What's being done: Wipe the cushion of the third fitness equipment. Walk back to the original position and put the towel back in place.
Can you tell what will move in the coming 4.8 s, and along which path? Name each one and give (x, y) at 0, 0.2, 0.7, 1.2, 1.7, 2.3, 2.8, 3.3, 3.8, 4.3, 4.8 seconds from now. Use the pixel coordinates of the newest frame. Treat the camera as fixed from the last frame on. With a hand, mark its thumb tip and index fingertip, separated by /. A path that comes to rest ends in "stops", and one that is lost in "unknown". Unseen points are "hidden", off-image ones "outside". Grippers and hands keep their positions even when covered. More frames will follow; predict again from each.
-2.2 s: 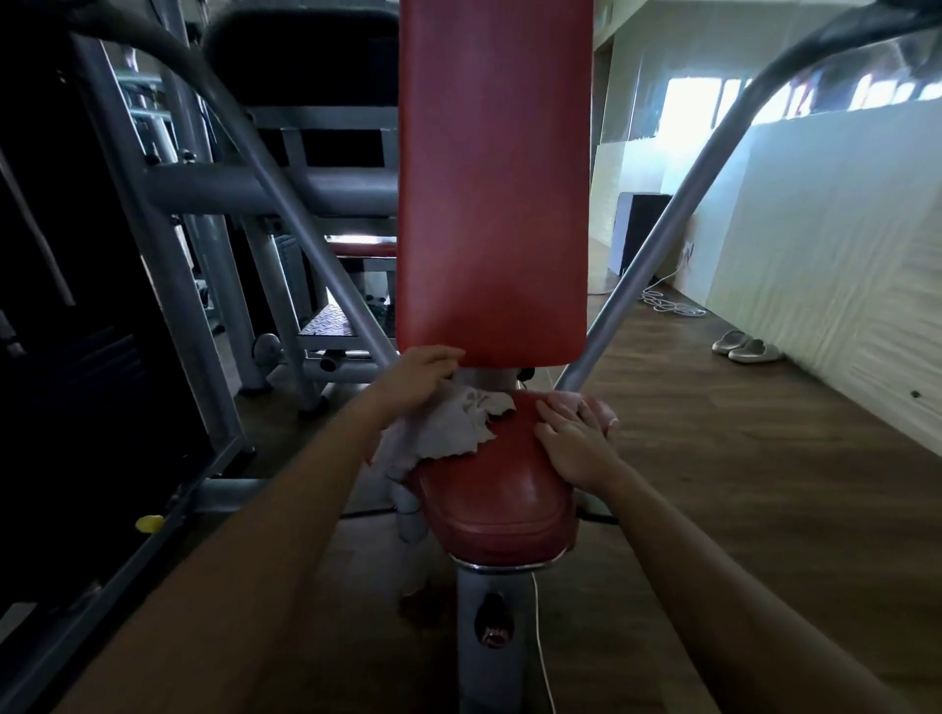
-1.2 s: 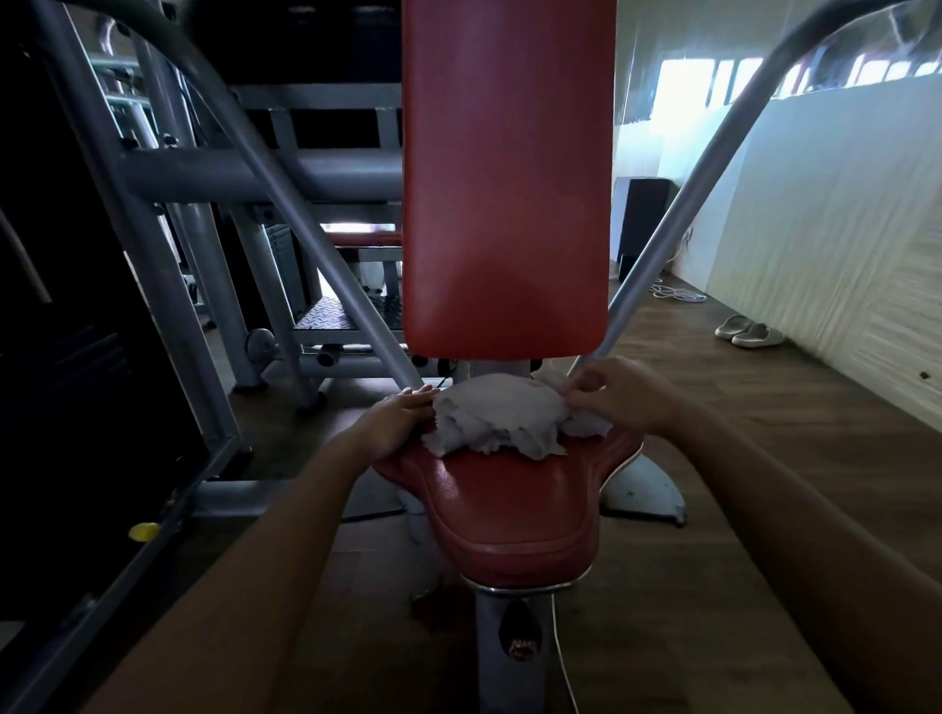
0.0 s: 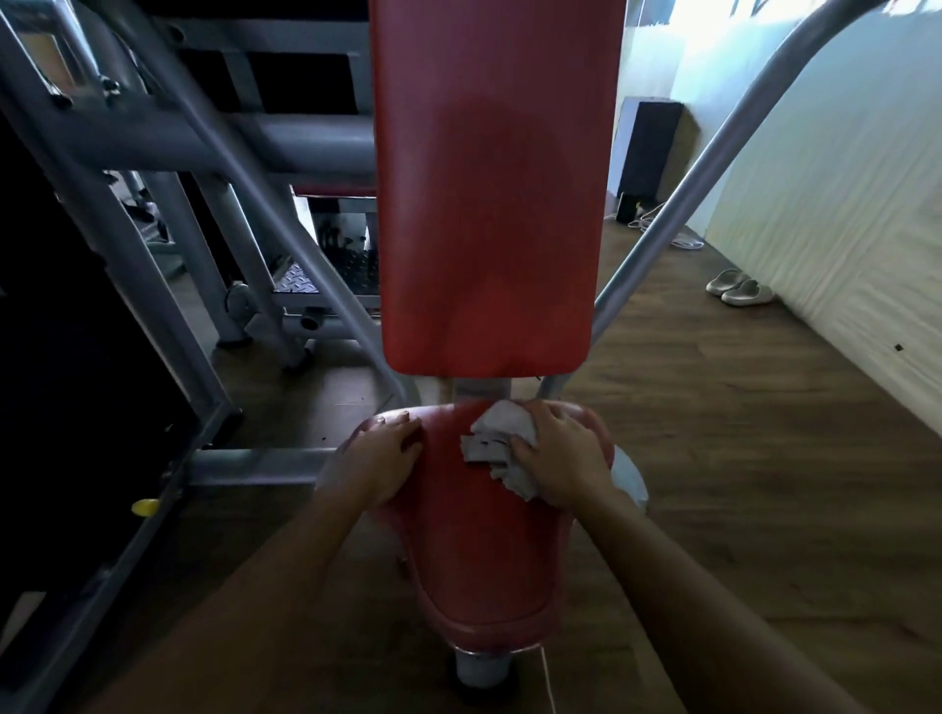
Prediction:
light gray towel: (502, 440) (517, 424) (756, 288) outside outside outside outside outside outside outside outside
left hand: (421, 442)/(420, 426) (416, 431)/(427, 436) (570, 244)/(555, 266) outside outside outside outside outside outside outside outside
right hand: (515, 433)/(521, 407) (520, 408)/(529, 404) (772, 284)/(758, 254) outside outside outside outside outside outside outside outside

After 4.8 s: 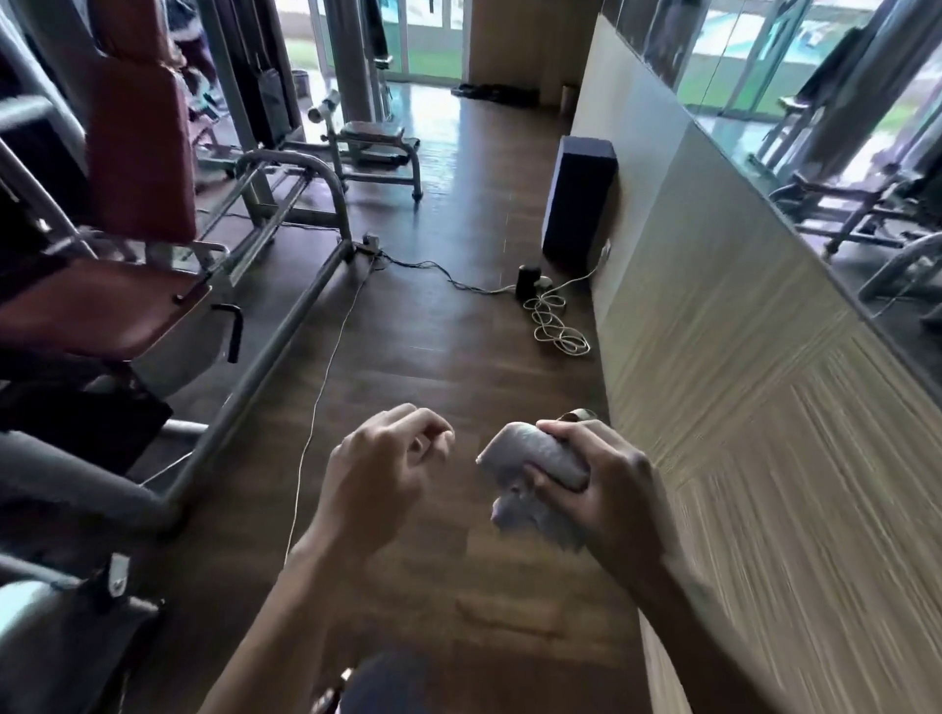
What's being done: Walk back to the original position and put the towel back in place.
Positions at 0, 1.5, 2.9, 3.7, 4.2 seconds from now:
light gray towel: (530, 476) (455, 100) (496, 39) (552, 42) (571, 36)
left hand: (450, 435)/(444, 441) (431, 92)/(430, 96) (490, 35)/(490, 38) (555, 37)/(555, 36) (570, 34)/(574, 34)
right hand: (527, 472)/(534, 429) (455, 96)/(460, 90) (495, 36)/(503, 32) (556, 36)/(559, 43) (575, 28)/(578, 34)

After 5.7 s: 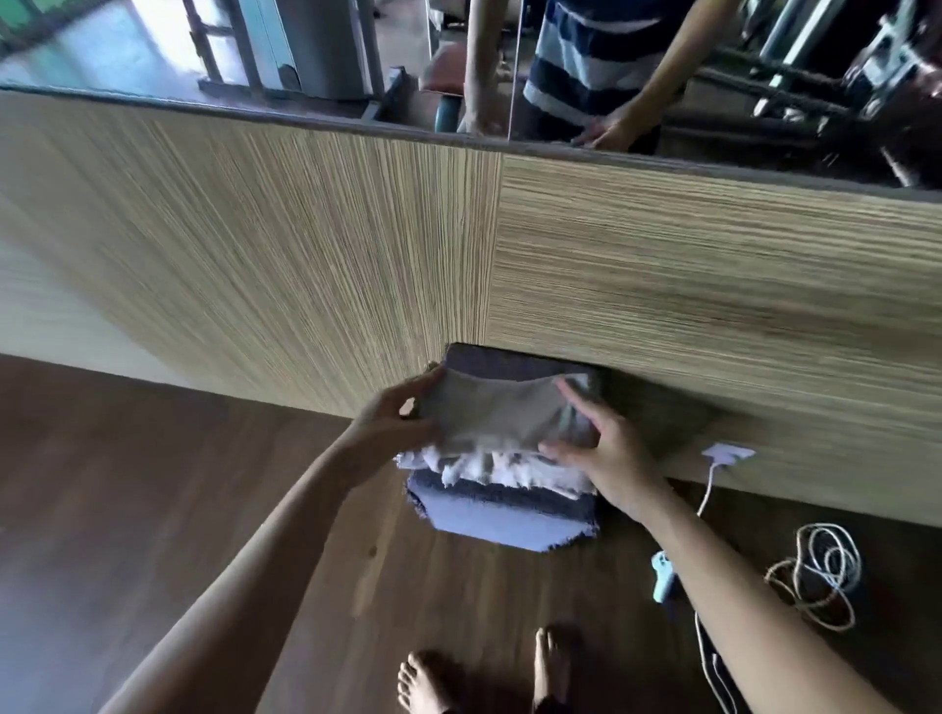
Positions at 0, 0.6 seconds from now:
light gray towel: (497, 425) (508, 472)
left hand: (439, 435)/(445, 371) (476, 475)/(470, 430)
right hand: (538, 449)/(553, 378) (543, 494)/(549, 458)

